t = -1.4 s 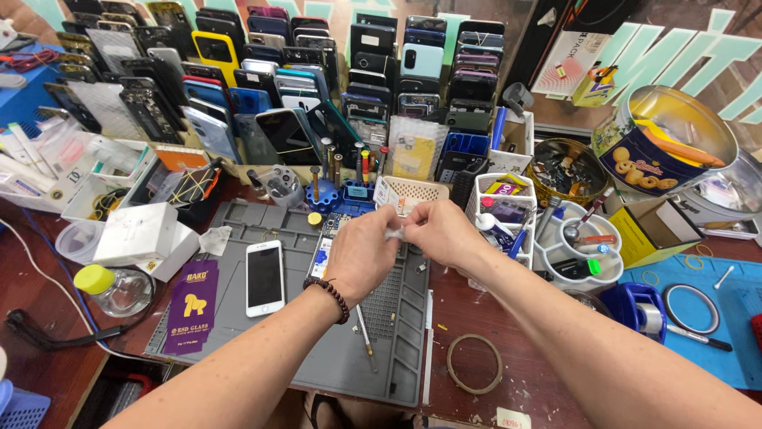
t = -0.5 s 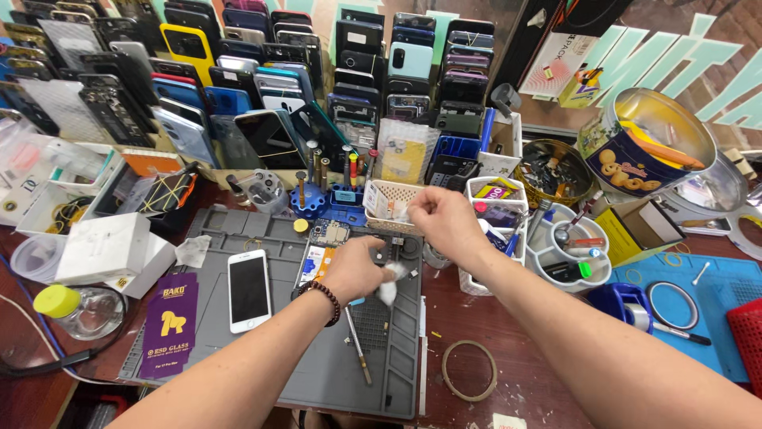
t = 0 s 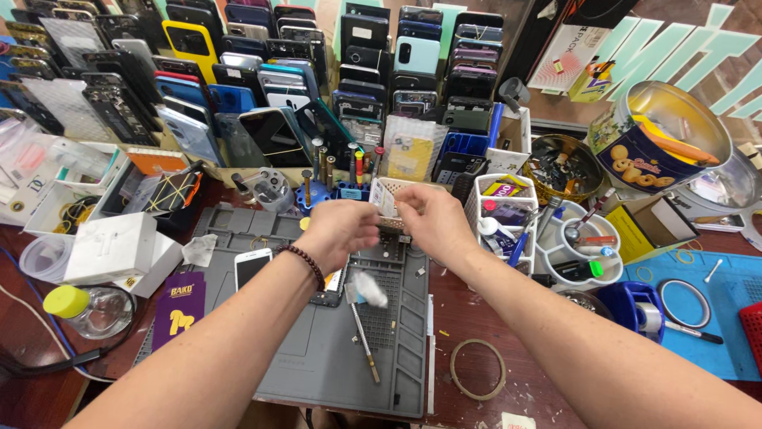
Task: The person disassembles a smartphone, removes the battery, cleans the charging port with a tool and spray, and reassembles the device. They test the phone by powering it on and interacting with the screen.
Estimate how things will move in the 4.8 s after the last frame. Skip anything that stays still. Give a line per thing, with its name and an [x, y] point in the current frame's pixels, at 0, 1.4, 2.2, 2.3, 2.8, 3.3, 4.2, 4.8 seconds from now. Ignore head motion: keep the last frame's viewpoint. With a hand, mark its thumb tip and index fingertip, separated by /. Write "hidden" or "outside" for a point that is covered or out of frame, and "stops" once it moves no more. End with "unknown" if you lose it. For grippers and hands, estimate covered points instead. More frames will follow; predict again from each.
left hand: [374, 211]/[373, 215] [377, 221]/[381, 231] [407, 242]/[409, 246] [416, 244]/[420, 247] [477, 237]/[483, 241] [633, 282]/[629, 288] outside outside
right hand: [404, 210]/[399, 203] [382, 224]/[384, 209] [414, 249]/[412, 232] [422, 251]/[421, 234] [494, 246]/[496, 220] [690, 291]/[667, 285] outside outside

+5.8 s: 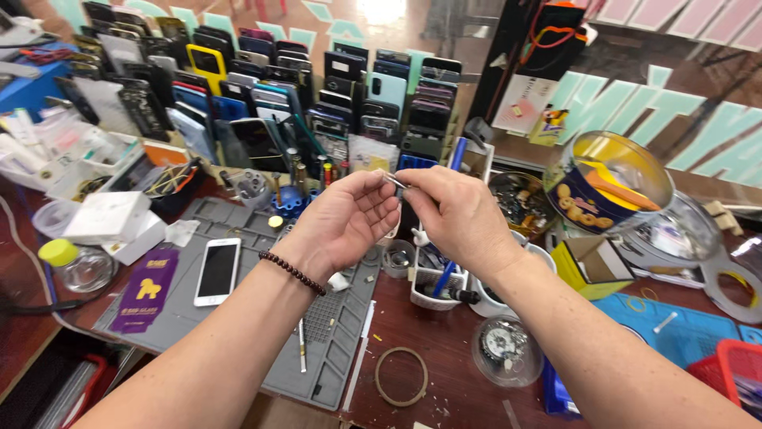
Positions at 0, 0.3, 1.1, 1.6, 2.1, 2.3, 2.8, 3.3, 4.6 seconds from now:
curved metal tweezers: [398, 184] [348, 172] [245, 211] [282, 231] [287, 221] [281, 219] [131, 209] [72, 142] [190, 112]
clear glass pump bottle: [86, 269] [86, 269] [86, 269] [86, 269] [86, 269] [86, 269] [100, 244] [77, 162] [153, 104]
yellow-green bottle cap: [57, 253] [57, 253] [57, 253] [57, 253] [57, 253] [57, 253] [61, 192] [65, 137] [146, 88]
left hand: [376, 174]/[382, 181] [330, 172]/[335, 179] [181, 204]/[182, 205] [197, 212]/[198, 208] [198, 204]/[199, 201] [201, 199]/[202, 199] [60, 203]/[68, 193] [31, 131]/[31, 124] [137, 97]/[131, 79]
right hand: [411, 192]/[403, 175] [359, 177]/[353, 170] [242, 201]/[243, 202] [280, 231]/[281, 233] [286, 221]/[287, 223] [281, 220]/[282, 224] [111, 184]/[112, 186] [63, 124]/[64, 127] [187, 97]/[189, 98]

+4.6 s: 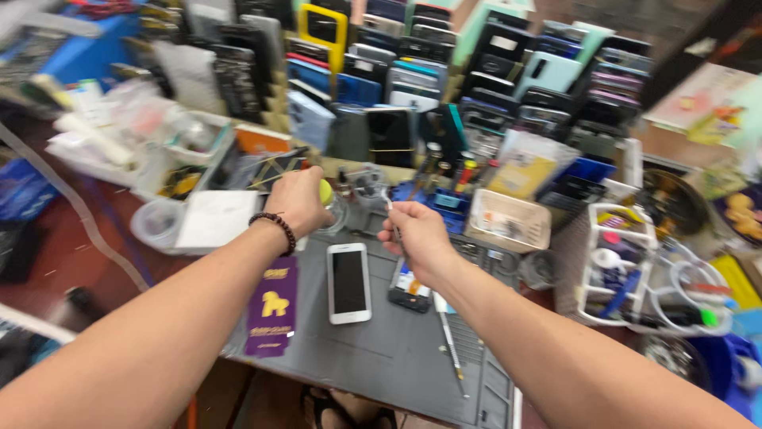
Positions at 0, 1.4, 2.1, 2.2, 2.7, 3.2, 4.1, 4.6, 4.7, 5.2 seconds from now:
curved metal tweezers: [395, 230] [350, 186] [382, 202] [404, 196] [483, 245] [435, 150] [187, 93] [182, 91] [183, 90] [191, 101]
yellow-green bottle cap: [324, 192] [314, 247] [306, 250] stops
opened smartphone with exposed battery: [412, 284] [412, 284] [412, 284] [412, 284] [430, 262] [349, 137] [146, 90] [165, 88] [164, 90] [151, 94]
left hand: [331, 217]/[317, 189] [321, 253]/[309, 224] [344, 239]/[339, 234] [362, 249]/[361, 249] [426, 282]/[406, 265] [337, 139]/[364, 127] [197, 83]/[237, 69] [203, 84]/[246, 96] [199, 84]/[237, 88] [196, 91]/[238, 95]
right hand: [392, 211]/[388, 209] [357, 194]/[355, 189] [370, 183]/[367, 181] [398, 177]/[394, 176] [478, 226]/[474, 223] [443, 138]/[439, 127] [194, 99]/[195, 87] [192, 96]/[201, 97] [189, 98]/[197, 103] [198, 110]/[200, 105]

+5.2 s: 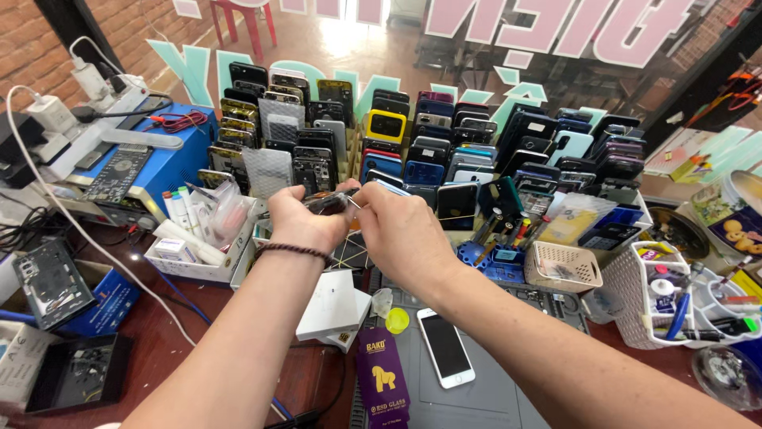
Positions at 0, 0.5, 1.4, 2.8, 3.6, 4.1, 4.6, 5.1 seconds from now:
curved metal tweezers: [355, 203] [395, 187] [380, 192] [369, 197] [366, 187] [371, 192] stops
opened smartphone with exposed battery: [326, 201] [345, 191] [328, 178] [336, 188] [340, 185] [336, 189] [343, 192] [338, 188]
left hand: [302, 188]/[334, 187] [329, 183]/[347, 182] [320, 165]/[343, 162] [292, 159]/[340, 173] [303, 175]/[346, 158] [300, 167]/[342, 172] [304, 183]/[352, 167] [299, 169]/[347, 173]
right hand: [364, 209]/[359, 205] [400, 195]/[398, 181] [387, 202]/[385, 191] [373, 206]/[370, 205] [373, 197]/[371, 188] [376, 201]/[374, 194] stops

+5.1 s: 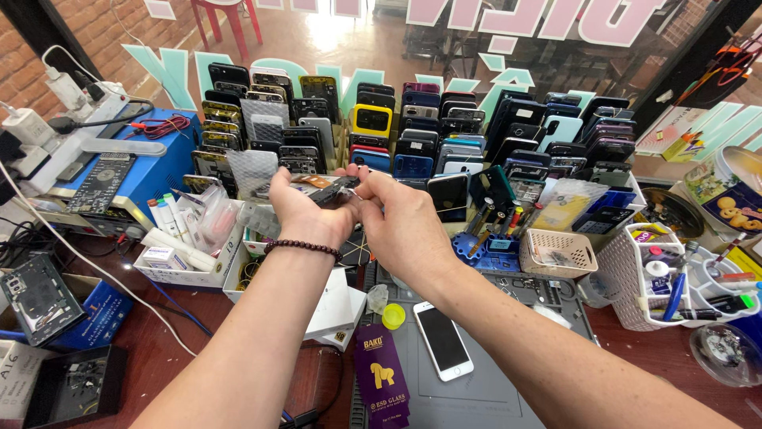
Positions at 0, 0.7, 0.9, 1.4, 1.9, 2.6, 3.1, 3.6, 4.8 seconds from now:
curved metal tweezers: [352, 193] [357, 181] [353, 182] [346, 196] [350, 207] [354, 205] [354, 209] [361, 209] [371, 207]
opened smartphone with exposed battery: [321, 187] [330, 182] [328, 181] [316, 189] [322, 194] [325, 198] [327, 195] [331, 199] [341, 194]
left hand: [283, 169]/[332, 171] [290, 166]/[325, 144] [291, 174]/[334, 155] [279, 167]/[332, 168] [299, 164]/[336, 171] [301, 168]/[346, 175] [312, 166]/[334, 176] [317, 179]/[346, 183] [326, 176]/[351, 182]
right hand: [361, 198]/[359, 194] [365, 190]/[363, 182] [358, 193]/[357, 185] [354, 202]/[352, 197] [357, 217]/[358, 211] [361, 212]/[355, 209] [360, 217]/[360, 216] [369, 213]/[369, 206] [374, 207]/[378, 213]

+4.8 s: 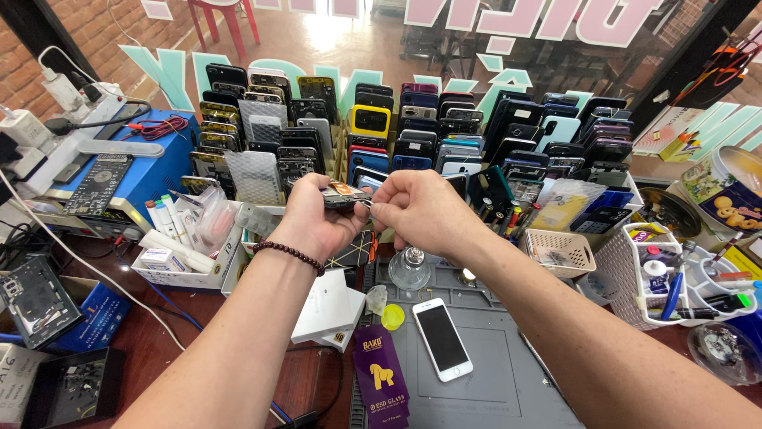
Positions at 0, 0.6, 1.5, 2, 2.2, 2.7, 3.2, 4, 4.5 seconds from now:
curved metal tweezers: [370, 209] [355, 208] [350, 202] [349, 204] [351, 205] [352, 205] [353, 207] [347, 205] [344, 203]
opened smartphone with exposed battery: [341, 195] [331, 197] [330, 197] [329, 196] [329, 197] [329, 198] [329, 198] [324, 196] [323, 193]
left hand: [325, 177]/[350, 183] [312, 176]/[332, 180] [311, 179]/[345, 181] [311, 179]/[342, 183] [312, 180]/[345, 183] [313, 182]/[347, 182] [313, 180]/[338, 185] [308, 174]/[328, 176] [303, 176]/[327, 180]
right hand: [374, 209]/[378, 215] [360, 215]/[365, 215] [357, 202]/[356, 200] [359, 212]/[352, 198] [360, 213]/[354, 200] [364, 213]/[353, 203] [361, 213]/[365, 211] [355, 210]/[360, 210] [352, 210]/[352, 217]

